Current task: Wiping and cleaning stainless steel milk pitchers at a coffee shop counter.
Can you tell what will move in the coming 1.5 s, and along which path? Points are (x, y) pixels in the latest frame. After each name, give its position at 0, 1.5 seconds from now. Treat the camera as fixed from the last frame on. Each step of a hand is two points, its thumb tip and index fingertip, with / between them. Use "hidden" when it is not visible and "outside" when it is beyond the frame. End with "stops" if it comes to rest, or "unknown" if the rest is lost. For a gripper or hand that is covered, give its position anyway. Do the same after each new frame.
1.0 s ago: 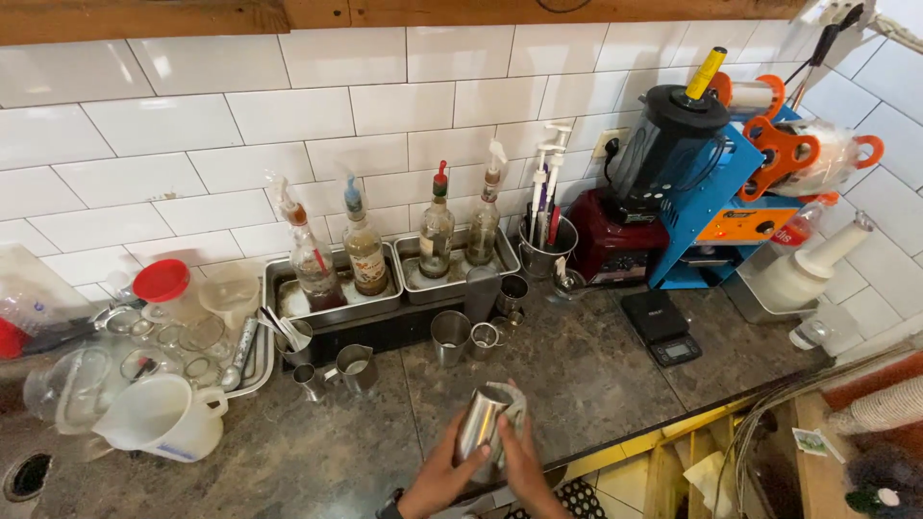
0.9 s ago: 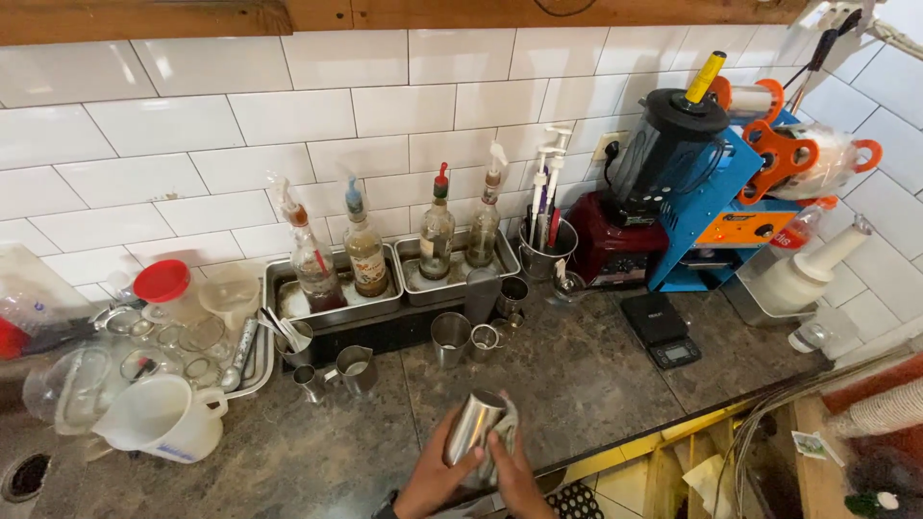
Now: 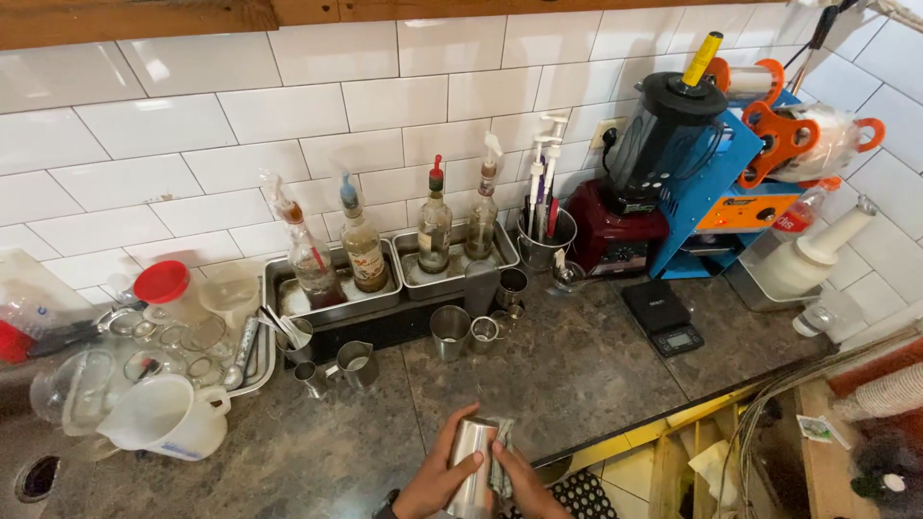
left hand: (482, 450)/(478, 406) (465, 424)/(482, 404)

